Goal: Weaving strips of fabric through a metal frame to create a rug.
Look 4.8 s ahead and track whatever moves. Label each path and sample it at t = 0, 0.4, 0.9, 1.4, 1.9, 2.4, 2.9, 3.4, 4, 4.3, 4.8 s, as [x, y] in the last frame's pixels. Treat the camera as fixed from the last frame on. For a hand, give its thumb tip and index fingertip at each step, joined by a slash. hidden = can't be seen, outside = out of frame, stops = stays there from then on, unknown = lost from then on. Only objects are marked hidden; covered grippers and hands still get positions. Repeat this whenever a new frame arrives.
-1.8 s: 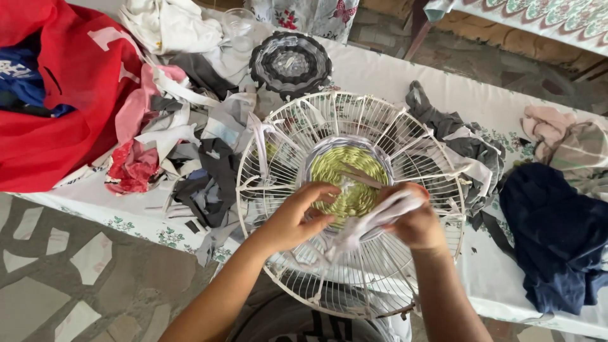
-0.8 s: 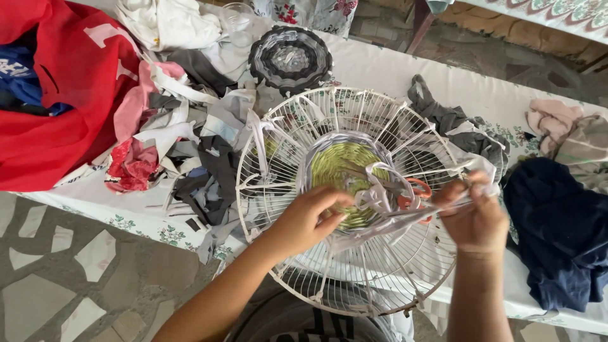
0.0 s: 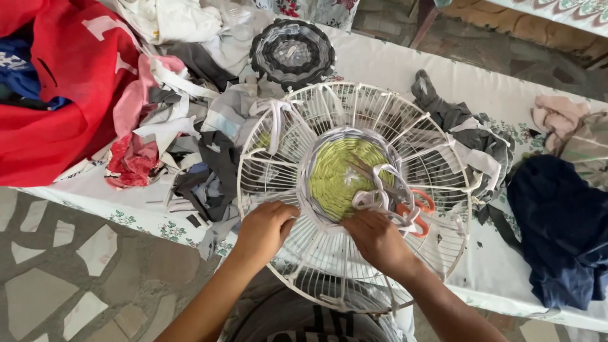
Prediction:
long white fabric strip: [382, 204] [379, 208] [379, 209] [378, 206] [375, 212] [382, 224] [395, 228] [387, 205] [403, 193] [396, 202] [398, 233]
left hand: [292, 221]/[296, 216] [283, 213]/[289, 209] [311, 215]/[302, 218] [311, 211]/[303, 215] [320, 237]/[325, 235] [314, 244]/[333, 217] [371, 240]/[380, 225] [357, 217]/[359, 213] [334, 183]/[346, 193] [360, 199]/[366, 205] [397, 221]/[395, 221]
right hand: [344, 225]/[341, 221] [341, 254]/[343, 249] [324, 258]/[327, 256] [354, 250]/[354, 233] [367, 249]/[366, 246] [419, 232]/[417, 226] [405, 236]/[397, 215] [429, 222]/[425, 196] [485, 184]/[486, 179] [423, 234]/[422, 198] [366, 237]/[363, 226]

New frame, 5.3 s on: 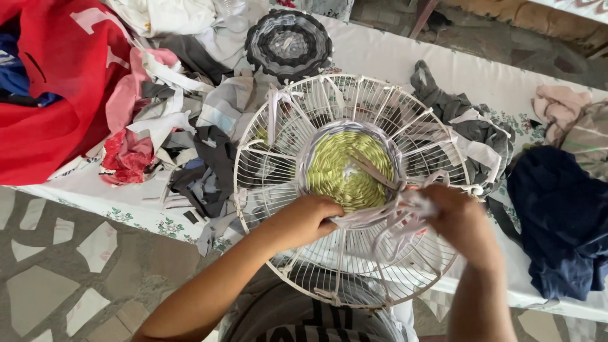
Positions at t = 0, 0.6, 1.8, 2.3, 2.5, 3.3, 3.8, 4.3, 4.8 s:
long white fabric strip: [404, 217] [404, 203] [395, 194] [395, 204] [376, 188] [366, 254] [372, 259] [389, 261] [389, 266]
orange-handled scissors: [389, 185] [389, 185] [389, 185] [389, 185] [402, 194] [383, 163] [351, 165] stops
left hand: [332, 227]/[335, 220] [392, 208]/[400, 191] [378, 198]/[391, 182] [385, 213]/[391, 200] [375, 198]/[376, 180] [347, 255]/[355, 247] [361, 261]/[365, 249] [367, 283]/[371, 273] [363, 282]/[368, 278]
right hand: [420, 210]/[417, 202] [396, 228]/[402, 172] [411, 213]/[406, 189] [430, 193]/[425, 171] [418, 201]/[409, 175] [380, 161]/[382, 154] [378, 228]/[365, 225] [370, 228]/[362, 224] [363, 242]/[350, 226]

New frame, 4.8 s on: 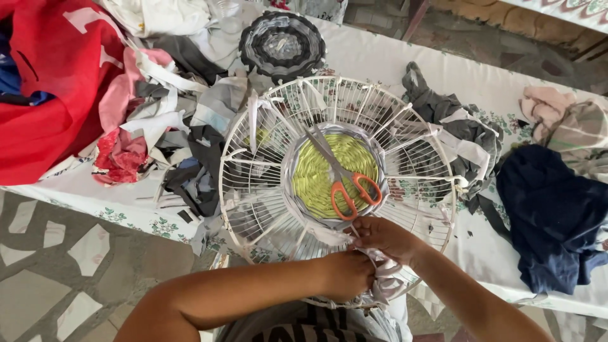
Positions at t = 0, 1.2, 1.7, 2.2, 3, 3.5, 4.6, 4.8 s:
round white wire frame with woven rug: [336, 177] [346, 166] [343, 168] [344, 165] [344, 168] [340, 171] [345, 172] [344, 168]
long white fabric strip: [383, 269] [336, 258] [339, 245] [393, 215] [362, 219] [367, 223] [382, 200] [389, 196]
left hand: [357, 285]/[363, 281] [318, 252]/[313, 240] [302, 243]/[311, 231] [301, 217]/[314, 202] [308, 213]/[311, 208] stops
right hand: [357, 245]/[344, 229] [344, 232]/[346, 237] [364, 238]/[359, 223] [448, 197]/[435, 177] [369, 233]/[354, 218] [388, 236]/[383, 236] [345, 229]/[344, 227] [434, 189]/[431, 182]

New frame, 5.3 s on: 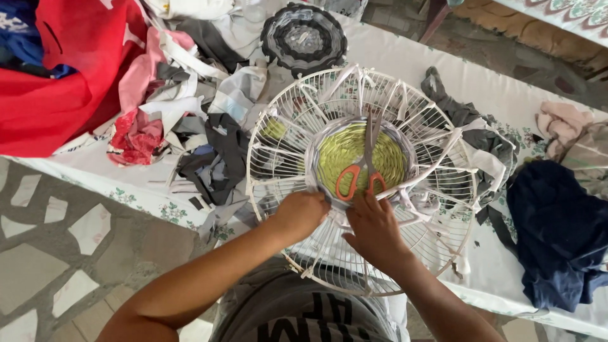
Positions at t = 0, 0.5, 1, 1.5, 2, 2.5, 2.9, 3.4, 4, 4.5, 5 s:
long white fabric strip: [404, 201] [405, 199] [384, 214] [403, 225] [452, 207] [394, 241] [379, 222] [388, 226] [390, 209] [395, 222] [368, 257]
left hand: [324, 211]/[317, 214] [316, 208]/[327, 197] [313, 204]/[320, 197] [380, 257]/[386, 223] [358, 243]/[360, 228] [379, 236]/[389, 203] [366, 220]/[379, 205] [378, 225]/[382, 206] [381, 221]/[392, 189] [389, 226]/[394, 219] [353, 253]/[350, 249]
right hand: [346, 237]/[351, 214] [347, 234]/[348, 219] [387, 226]/[389, 227] [414, 228]/[408, 228] [537, 179]/[533, 164] [393, 229]/[377, 217] [395, 238]/[394, 202] [411, 226]/[400, 216] [399, 218]/[390, 208] [411, 249]/[404, 239] [357, 280]/[354, 228]

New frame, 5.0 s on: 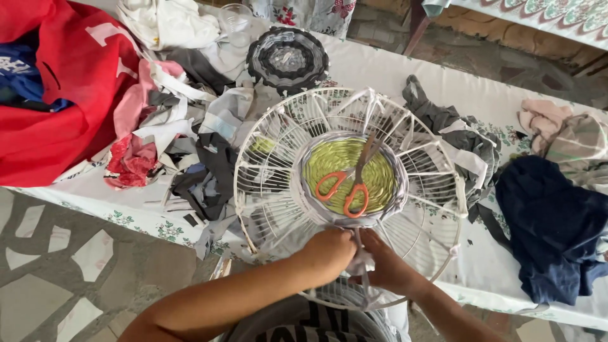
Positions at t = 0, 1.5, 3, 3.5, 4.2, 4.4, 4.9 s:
long white fabric strip: [361, 258] [391, 223] [367, 245] [364, 241] [379, 244] [383, 248] [393, 219]
left hand: [345, 255]/[342, 252] [370, 234]/[399, 202] [370, 286]/[369, 283] [367, 289]/[365, 285] [367, 294]/[369, 279] [351, 285]/[344, 270] [314, 261]/[298, 256]
right hand: [351, 282]/[345, 231] [376, 232]/[384, 198] [375, 237]/[362, 234] [362, 237]/[352, 237] [374, 225]/[366, 228] [379, 223]/[377, 230] [415, 222]/[394, 206]

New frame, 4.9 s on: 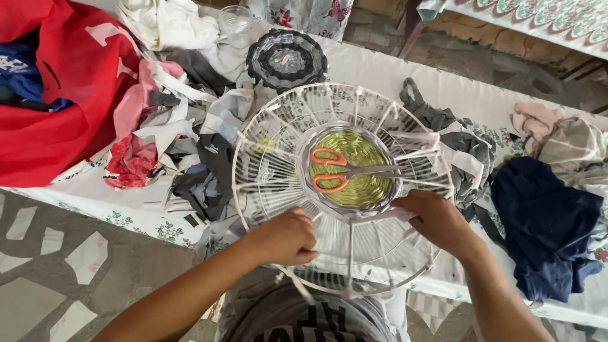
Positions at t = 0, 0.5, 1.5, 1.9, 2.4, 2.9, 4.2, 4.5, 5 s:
long white fabric strip: [391, 215] [404, 207] [378, 201] [382, 197] [369, 196] [405, 190] [393, 206] [406, 191] [365, 228]
left hand: [314, 257]/[297, 251] [365, 223]/[364, 219] [365, 196]/[372, 196] [358, 193]/[365, 199] [354, 191]/[361, 197] [353, 196]/[359, 200] [363, 236]/[362, 236] [359, 230]/[358, 233] [357, 230]/[353, 225]
right hand: [412, 218]/[392, 203] [429, 201]/[418, 192] [385, 211]/[384, 207] [411, 195]/[405, 175] [357, 210]/[361, 201] [454, 176]/[463, 166] [427, 210]/[413, 204] [444, 155]/[441, 143] [387, 216]/[372, 203]

